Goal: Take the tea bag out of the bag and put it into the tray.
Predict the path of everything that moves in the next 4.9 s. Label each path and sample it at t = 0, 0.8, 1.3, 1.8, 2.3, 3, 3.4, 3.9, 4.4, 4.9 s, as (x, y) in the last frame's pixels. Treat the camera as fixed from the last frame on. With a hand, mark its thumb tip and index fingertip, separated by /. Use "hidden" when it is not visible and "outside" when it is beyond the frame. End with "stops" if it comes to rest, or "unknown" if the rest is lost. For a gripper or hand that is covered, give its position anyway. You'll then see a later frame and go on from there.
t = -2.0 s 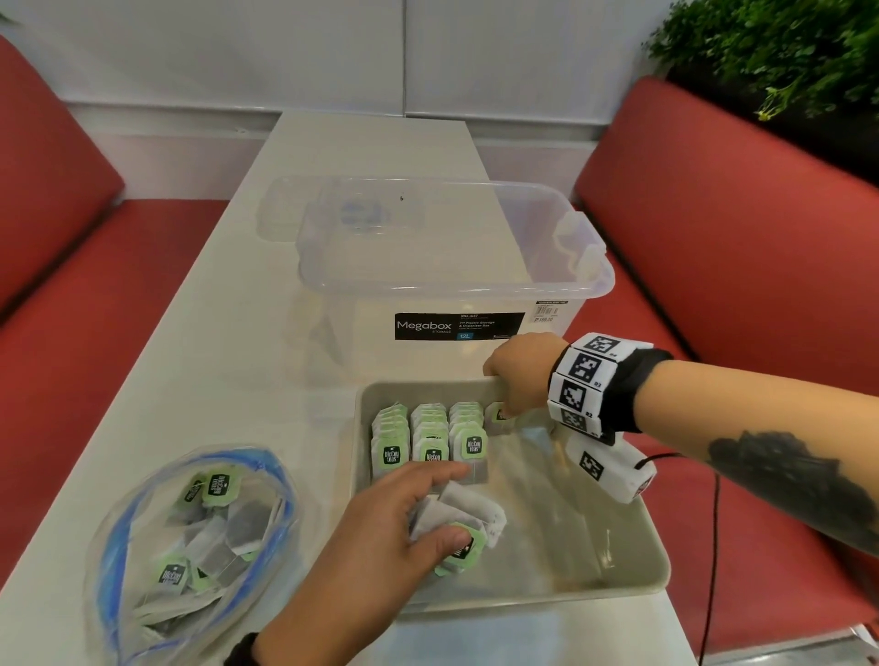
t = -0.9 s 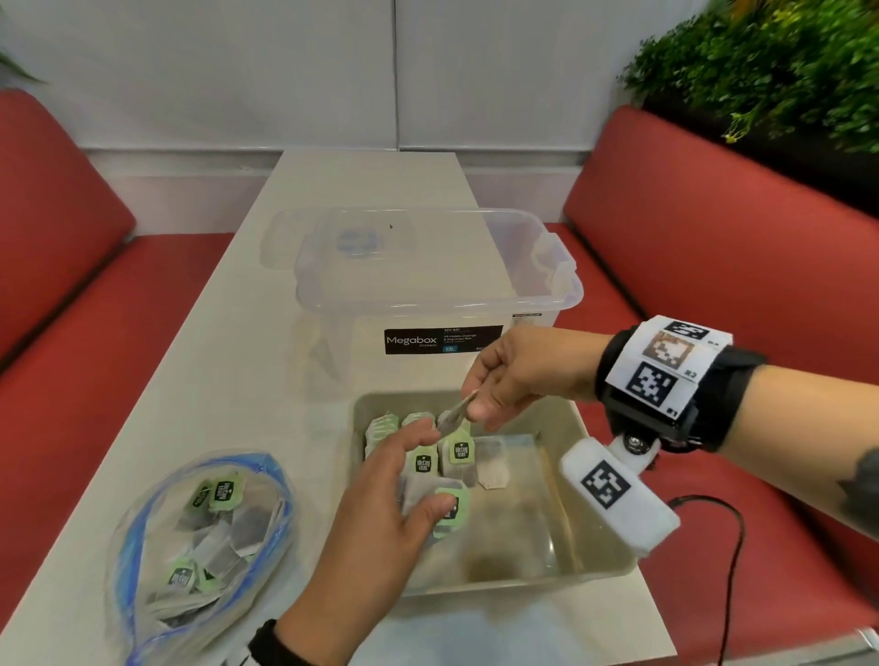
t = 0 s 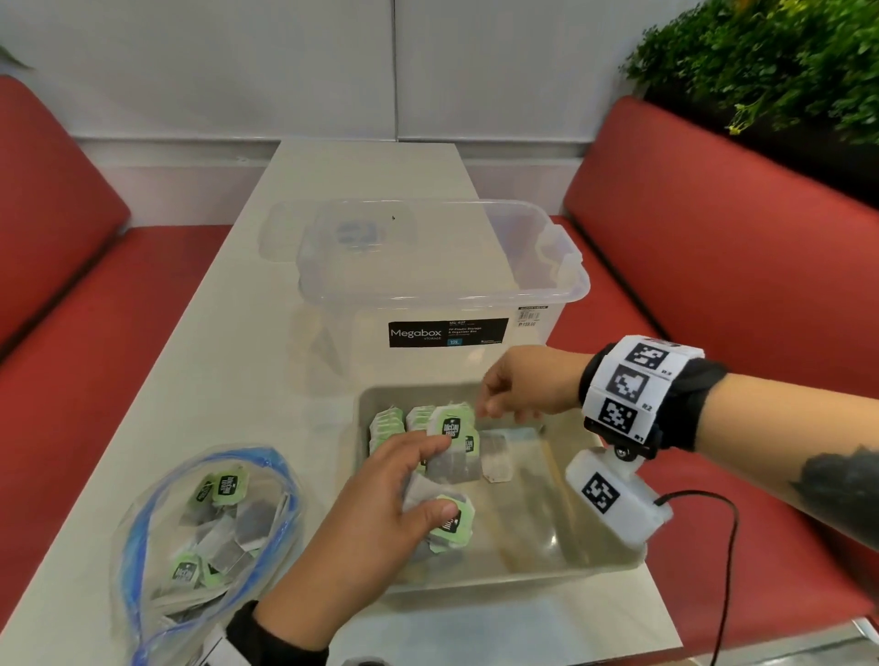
green-tagged tea bag: (497, 460) (499, 479) (497, 478) (491, 429) (461, 413) hidden hidden hidden hidden hidden
green-tagged tea bag: (450, 439) (422, 445) (414, 445) (481, 476) (471, 454) (468, 436) (470, 429) (505, 395) (498, 406) (488, 425)
handful of green-tagged tea bags: (439, 514) (418, 526) (408, 527) (441, 538) (437, 517) (434, 515) (445, 509) (444, 508) (448, 523) (447, 530)
left hand: (457, 501)/(462, 443) (437, 509)/(439, 446) (424, 514)/(429, 450) (464, 535)/(490, 472) (458, 517)/(480, 449) (461, 515)/(474, 445) (464, 507)/(487, 443) (459, 507)/(481, 443) (464, 517)/(488, 477) (466, 523)/(490, 483)
right hand: (481, 407)/(478, 414) (512, 453)/(523, 450) (510, 468)/(520, 464) (493, 428)/(484, 416) (488, 421)/(451, 430) (470, 415)/(469, 421) (472, 408)/(461, 408) (507, 384)/(506, 369) (502, 384)/(501, 382) (494, 400)/(494, 398)

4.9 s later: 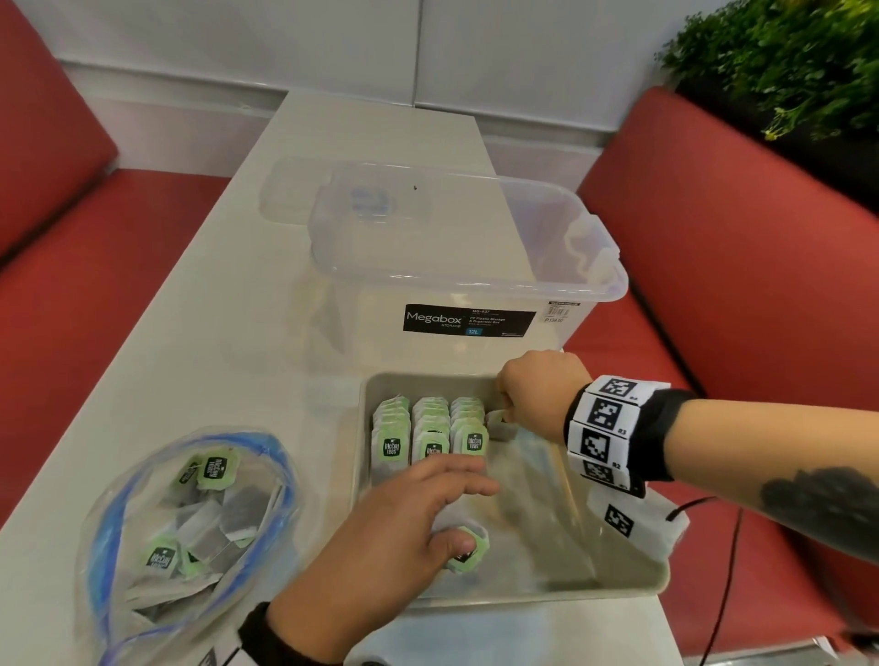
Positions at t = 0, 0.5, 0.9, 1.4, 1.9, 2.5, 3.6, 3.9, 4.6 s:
handful of green-tagged tea bags: (461, 544) (458, 543) (457, 543) (456, 537) (415, 460) (434, 477) (450, 487) (446, 485) (443, 478)
green-tagged tea bag: hidden hidden hidden hidden (434, 417) (495, 389) (530, 433) (506, 429) (500, 429)
left hand: (481, 535)/(516, 497) (479, 540)/(512, 492) (479, 539)/(513, 488) (477, 533)/(510, 484) (431, 441)/(423, 403) (448, 476)/(429, 409) (452, 491)/(477, 423) (448, 488)/(473, 423) (446, 482)/(461, 416)
right hand: (511, 398)/(510, 396) (513, 406)/(514, 406) (516, 394)/(519, 401) (518, 396)/(527, 400) (438, 417)/(470, 437) (491, 365)/(477, 364) (540, 399)/(523, 406) (517, 394)/(510, 398) (507, 391)/(509, 392)

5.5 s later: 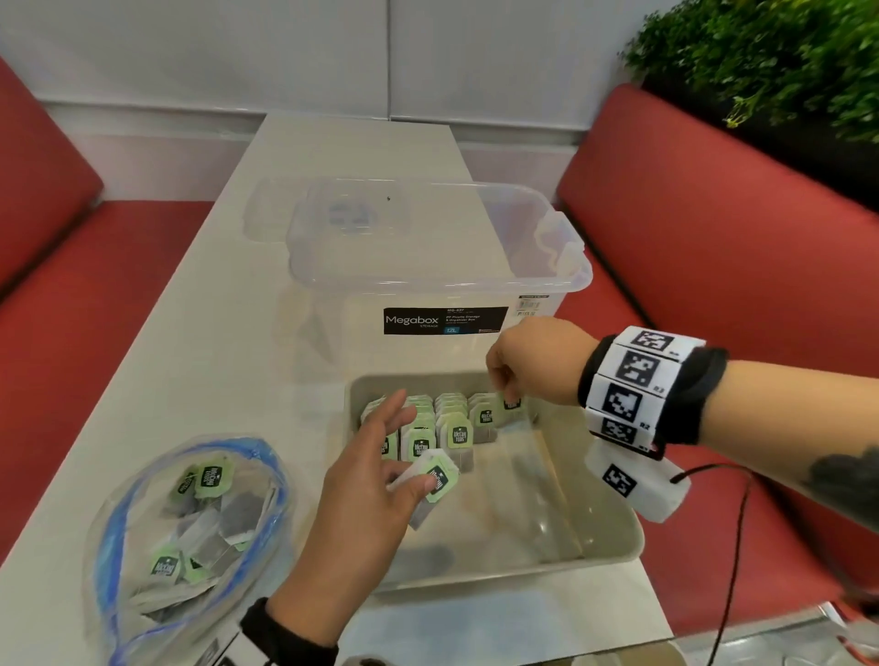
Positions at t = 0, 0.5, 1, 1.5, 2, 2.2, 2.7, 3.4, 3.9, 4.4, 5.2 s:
handful of green-tagged tea bags: (427, 482) (429, 482) (429, 481) (443, 436) (438, 432) (448, 431) (493, 434) stops
green-tagged tea bag: (511, 408) (490, 429) (486, 429) (493, 437) (493, 437) (493, 437) hidden hidden hidden hidden hidden
left hand: (438, 477)/(417, 391) (436, 478)/(419, 398) (432, 475)/(415, 406) (430, 436)/(432, 420) (451, 428)/(454, 435) (461, 438)/(446, 402) (425, 463)/(427, 427) (350, 465)/(368, 449) (148, 603)/(155, 505) (126, 613)/(130, 500) (143, 466)/(168, 405)
right hand: (513, 382)/(501, 389) (499, 399)/(495, 404) (491, 391)/(491, 394) (425, 402)/(430, 408) (436, 421)/(438, 410) (458, 420)/(459, 416) (495, 409)/(493, 410) (489, 405)/(492, 397) (200, 521)/(202, 522) (184, 549)/(190, 544) (133, 477)/(182, 419)

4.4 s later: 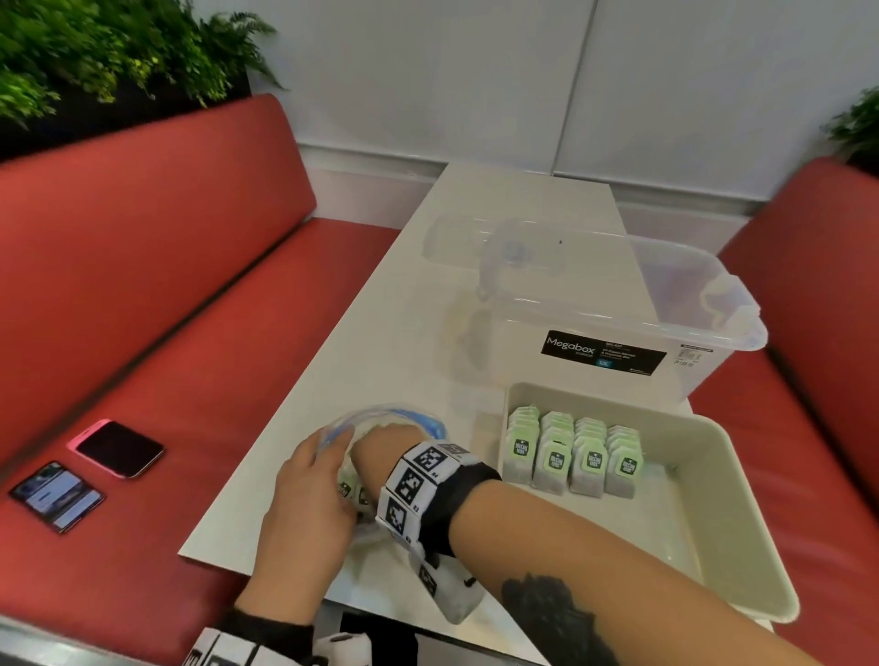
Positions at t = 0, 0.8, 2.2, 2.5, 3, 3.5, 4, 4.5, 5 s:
green-tagged tea bag: hidden hidden (611, 422) (612, 418) (693, 427) (669, 440) (661, 449) (656, 451) hidden
handful of green-tagged tea bags: hidden (432, 415) (556, 439) (580, 454) (598, 476) (593, 484) (592, 482) (584, 474) (559, 439)
left hand: (335, 500)/(353, 422) (407, 387)/(412, 357) (565, 427)/(569, 406) (590, 442)/(602, 427) (600, 481)/(620, 462) (594, 488)/(610, 469) (592, 488)/(609, 467) (594, 481)/(602, 454) (593, 455)/(584, 429)
right hand: (374, 472)/(375, 471) (392, 395)/(420, 368) (608, 394)/(604, 388) (612, 402)/(617, 403) (700, 413)/(697, 408) (679, 416)/(663, 398) (665, 433)/(655, 411) (658, 438)/(660, 417) (591, 451)/(590, 414)

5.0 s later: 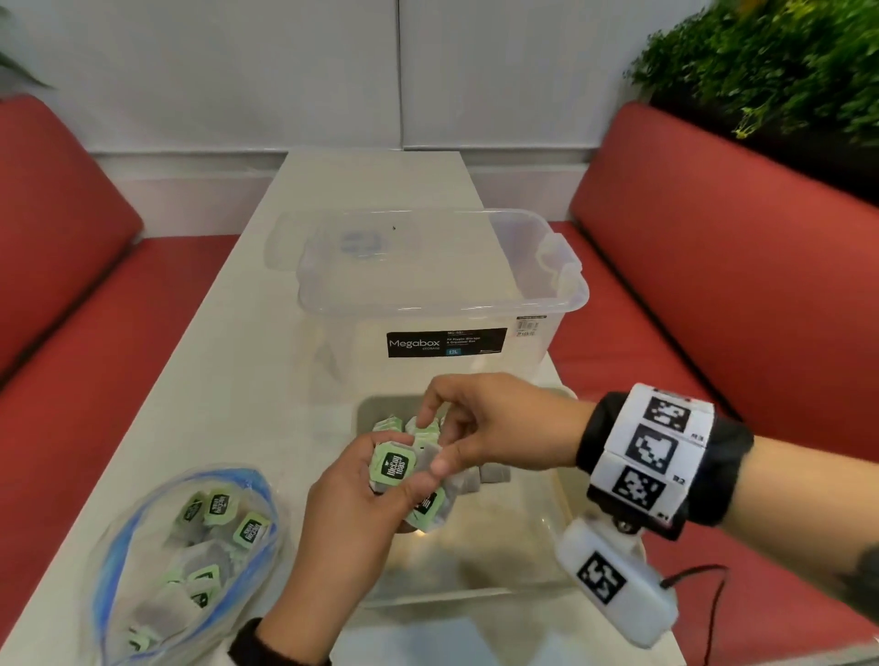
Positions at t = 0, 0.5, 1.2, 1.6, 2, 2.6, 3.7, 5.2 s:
green-tagged tea bag: (429, 503) (460, 418) (456, 443) (460, 441) (530, 426) (526, 435) (515, 430) hidden
handful of green-tagged tea bags: (394, 467) (387, 461) (444, 487) (447, 490) (436, 519) (433, 526) (434, 534) (458, 459)
left hand: (434, 472)/(418, 447) (388, 449)/(396, 443) (454, 489)/(461, 478) (465, 496)/(469, 490) (448, 529)/(448, 529) (453, 539)/(447, 529) (447, 546)/(443, 535) (460, 450)/(464, 457)
right hand: (424, 473)/(418, 431) (478, 422)/(494, 407) (464, 418)/(465, 421) (456, 424)/(457, 418) (536, 407)/(527, 403) (531, 404)/(536, 406) (514, 433)/(533, 428) (455, 444)/(454, 435)

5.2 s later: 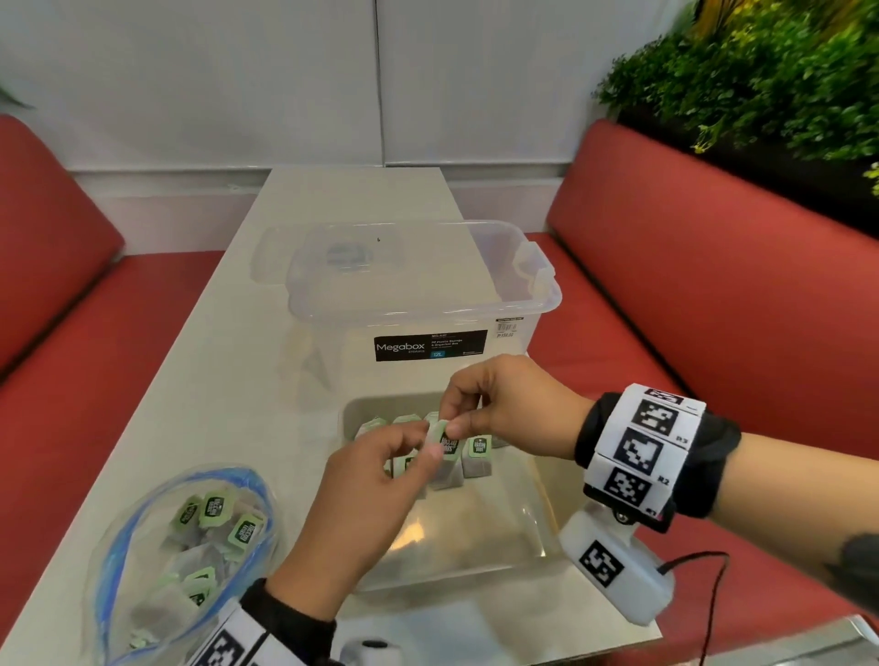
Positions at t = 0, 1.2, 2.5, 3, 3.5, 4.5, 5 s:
handful of green-tagged tea bags: (444, 448) (508, 431) (500, 436) (500, 436) (500, 436) (500, 436) hidden
green-tagged tea bag: hidden hidden hidden hidden hidden (247, 457) (386, 445)
handful of green-tagged tea bags: hidden hidden hidden hidden hidden (217, 481) (384, 496)
left hand: (445, 438)/(449, 445) (408, 505)/(418, 486) (347, 514)/(363, 490) unknown
right hand: (441, 435)/(439, 426) (516, 408)/(516, 415) (440, 420)/(446, 415) (186, 569)/(194, 556) (192, 548)/(209, 538) (267, 457)/(272, 449) (352, 407)/(280, 402)

